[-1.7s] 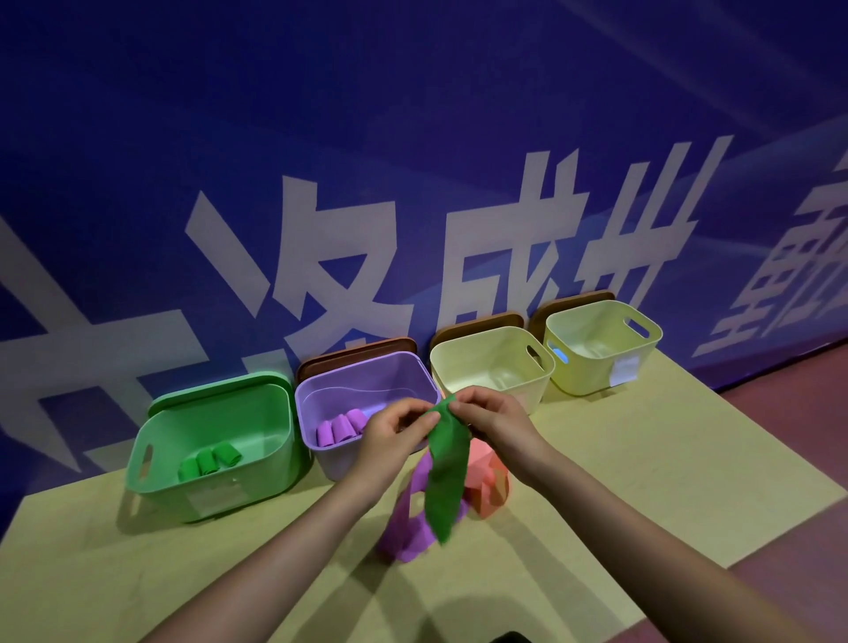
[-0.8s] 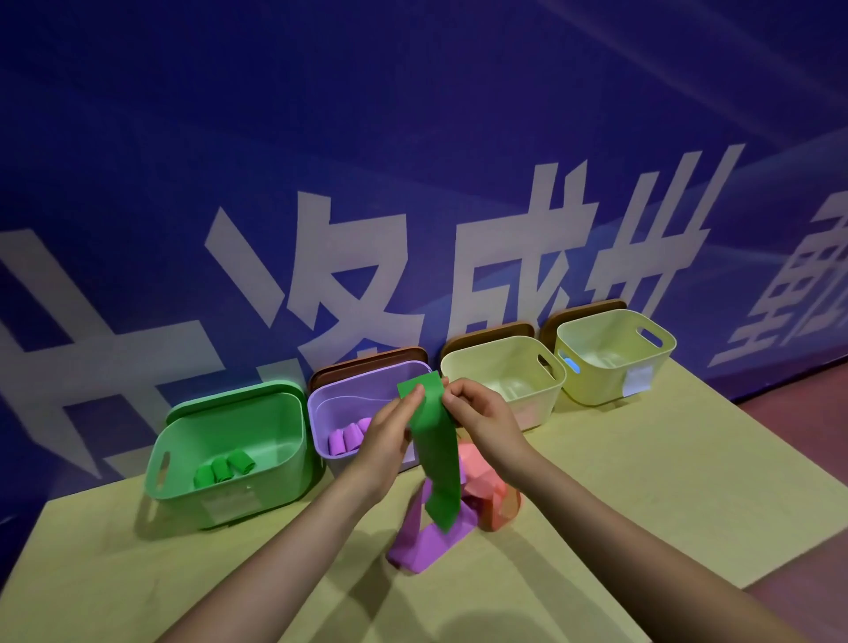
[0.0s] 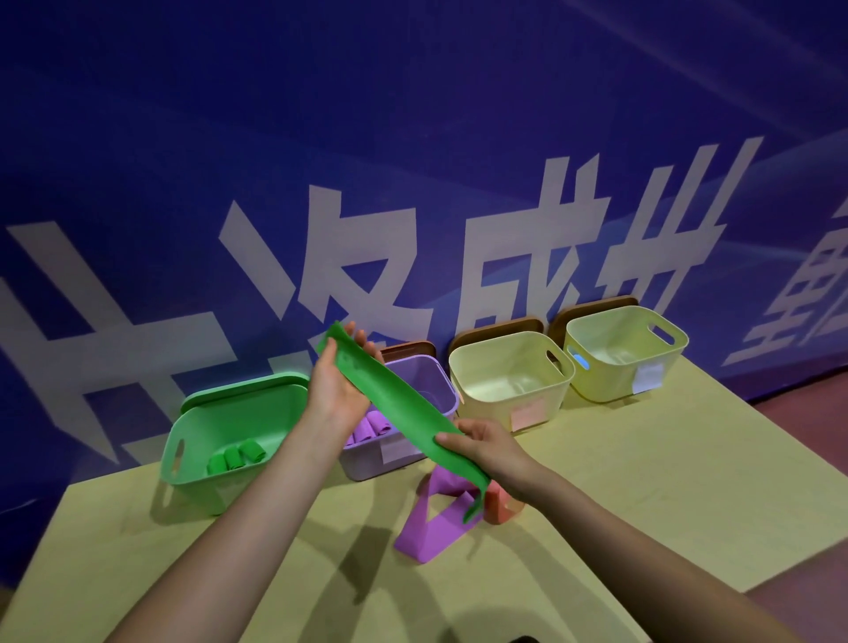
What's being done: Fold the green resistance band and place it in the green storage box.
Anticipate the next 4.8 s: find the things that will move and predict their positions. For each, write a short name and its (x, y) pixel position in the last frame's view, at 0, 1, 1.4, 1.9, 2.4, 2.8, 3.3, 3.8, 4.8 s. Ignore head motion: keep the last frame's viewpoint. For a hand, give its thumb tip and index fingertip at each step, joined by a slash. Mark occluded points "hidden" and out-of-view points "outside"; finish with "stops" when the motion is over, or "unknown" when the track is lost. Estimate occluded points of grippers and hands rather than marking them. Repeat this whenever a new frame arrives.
green resistance band: (405, 410) (396, 411) (413, 415) (437, 480) (456, 461) (482, 461) (482, 502) (476, 514) (486, 523)
left hand: (340, 334)/(357, 326) (316, 334)/(336, 329) (402, 363)/(437, 372) (430, 384)/(459, 388) (439, 394)/(461, 397) (459, 422)/(486, 423) (465, 465)/(478, 459) (459, 481)/(469, 472) (462, 487)/(474, 474)
right hand: (434, 437)/(435, 449) (463, 457)/(479, 475) (468, 428)/(462, 444) (452, 402)/(454, 408) (461, 391)/(457, 393) (478, 417)/(479, 418) (477, 456)/(478, 459) (480, 483)/(479, 485) (488, 485)/(482, 495)

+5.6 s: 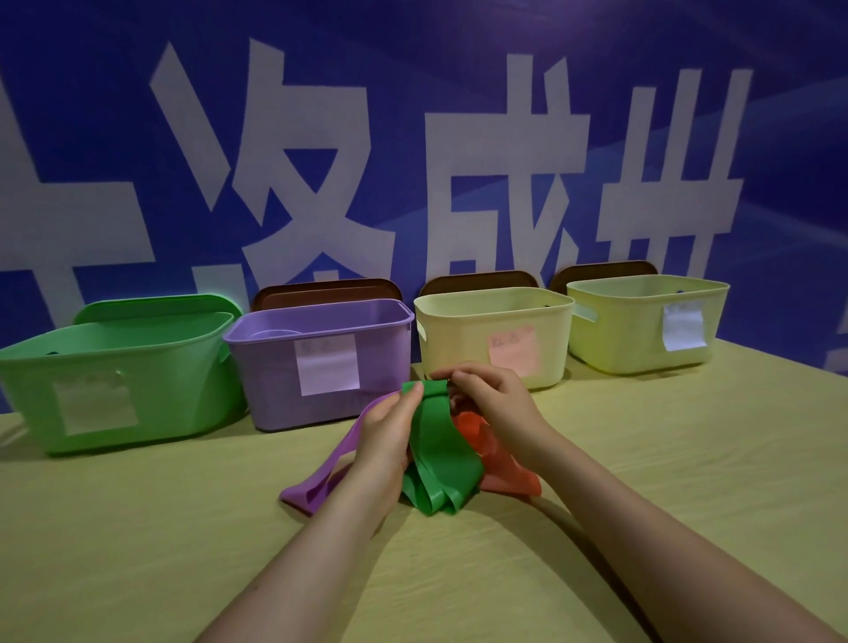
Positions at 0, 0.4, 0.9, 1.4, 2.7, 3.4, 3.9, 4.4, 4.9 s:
green resistance band: (440, 455) (439, 456) (441, 452) (472, 423) (492, 496) (460, 487) stops
left hand: (424, 386)/(436, 392) (427, 382)/(440, 389) (426, 377)/(437, 387) (489, 398)/(502, 418) (516, 464)/(479, 491) (435, 387)/(440, 384) (431, 384)/(440, 388) (424, 382)/(434, 386) (428, 379)/(440, 384)
right hand: (452, 372)/(432, 374) (445, 377)/(436, 383) (443, 369)/(436, 378) (495, 332)/(486, 331) (503, 371)/(499, 376) (454, 373)/(448, 381) (449, 378)/(442, 372) (446, 390)/(430, 382) (444, 383)/(444, 391)

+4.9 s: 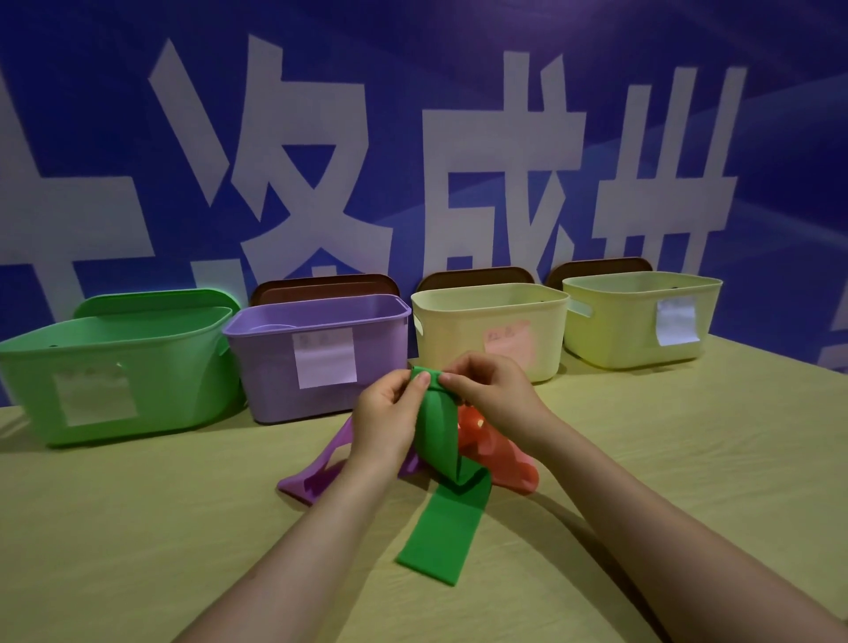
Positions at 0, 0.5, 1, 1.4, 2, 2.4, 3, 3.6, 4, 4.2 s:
right hand: (439, 375)/(440, 383) (441, 369)/(437, 369) (441, 379)/(437, 372) (440, 363)/(430, 368) (438, 371)/(433, 374) (445, 367)/(438, 370) (445, 373)/(434, 354) (445, 357)/(430, 359) (439, 370)/(435, 367) (442, 364)/(434, 356)

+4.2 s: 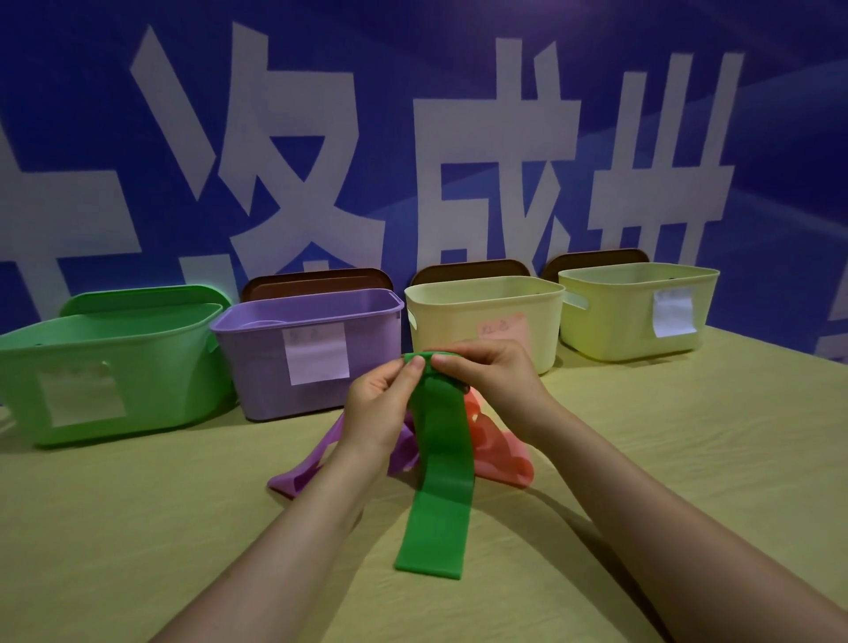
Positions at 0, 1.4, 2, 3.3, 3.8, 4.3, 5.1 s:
green resistance band: (445, 459) (427, 454) (437, 463) (423, 448) (421, 447) (421, 456) (423, 443)
left hand: (420, 360)/(435, 356) (407, 348)/(424, 367) (414, 363)/(431, 370) (419, 353)/(436, 373) (415, 357)/(431, 368) (412, 358)/(426, 381) (411, 364)/(428, 367)
right hand: (434, 358)/(426, 350) (436, 361)/(423, 343) (437, 353)/(415, 354) (432, 355)/(420, 356) (430, 363)/(422, 356) (433, 378)/(417, 361) (429, 373)/(415, 365)

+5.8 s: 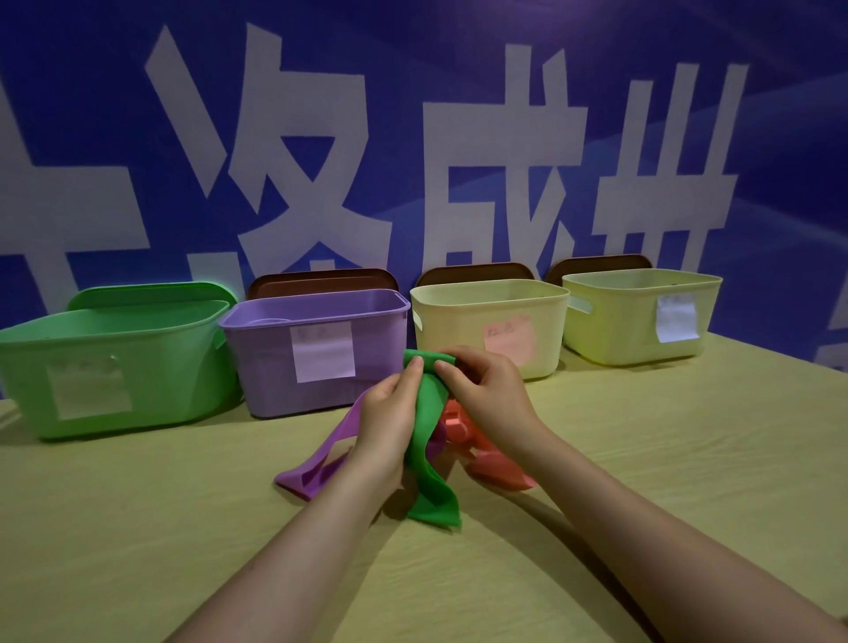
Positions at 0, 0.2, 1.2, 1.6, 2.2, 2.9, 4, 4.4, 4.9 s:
green resistance band: (420, 434) (425, 430) (415, 435) (432, 431) (430, 424) (437, 429) (412, 418) (421, 423) (431, 424)
left hand: (420, 356)/(432, 371) (419, 357)/(438, 379) (407, 362)/(423, 375) (404, 363)/(431, 373) (413, 361)/(432, 371) (416, 361)/(435, 388) (404, 367)/(422, 394) (399, 370)/(422, 379) (409, 369)/(434, 384)
right hand: (439, 361)/(425, 357) (450, 359)/(440, 356) (440, 375)/(414, 363) (435, 358)/(424, 391) (431, 363)/(422, 392) (434, 366)/(430, 387) (430, 392)/(415, 372) (433, 361)/(414, 348) (432, 372)/(418, 382)

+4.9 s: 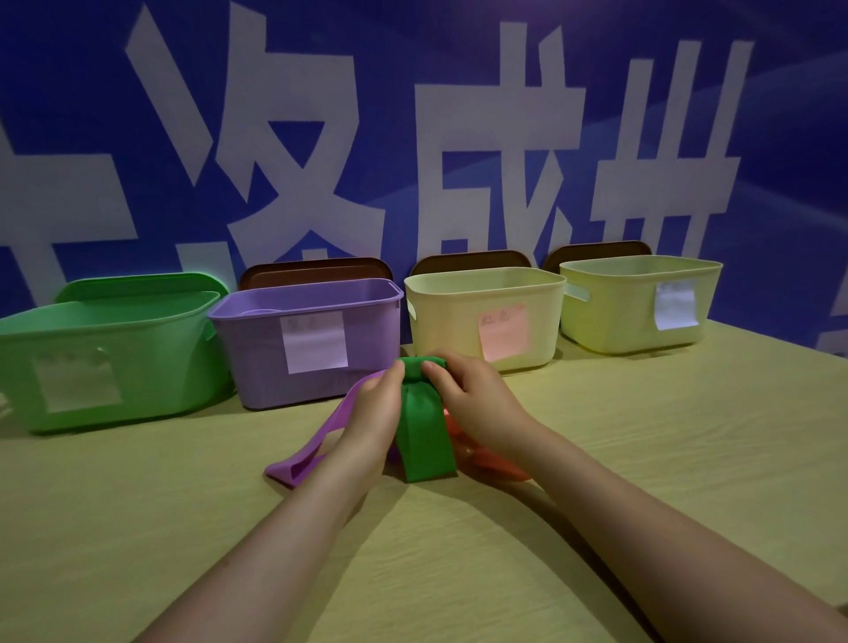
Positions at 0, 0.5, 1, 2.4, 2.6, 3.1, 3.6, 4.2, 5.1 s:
green resistance band: (423, 414) (415, 410) (425, 395) (425, 400) (421, 399) (421, 395) (425, 394) (413, 401) (430, 375)
left hand: (401, 358)/(426, 374) (414, 365)/(427, 371) (411, 361)/(426, 370) (398, 360)/(418, 365) (404, 348)/(423, 361) (414, 351)/(428, 375) (408, 359)/(424, 375) (403, 363)/(413, 385) (414, 357)/(428, 367)
right hand: (423, 361)/(410, 372) (423, 364)/(417, 375) (434, 353)/(421, 362) (427, 359)/(418, 375) (426, 357)/(412, 360) (431, 358)/(416, 358) (432, 358)/(424, 361) (417, 381)/(405, 364) (430, 357)/(417, 350)

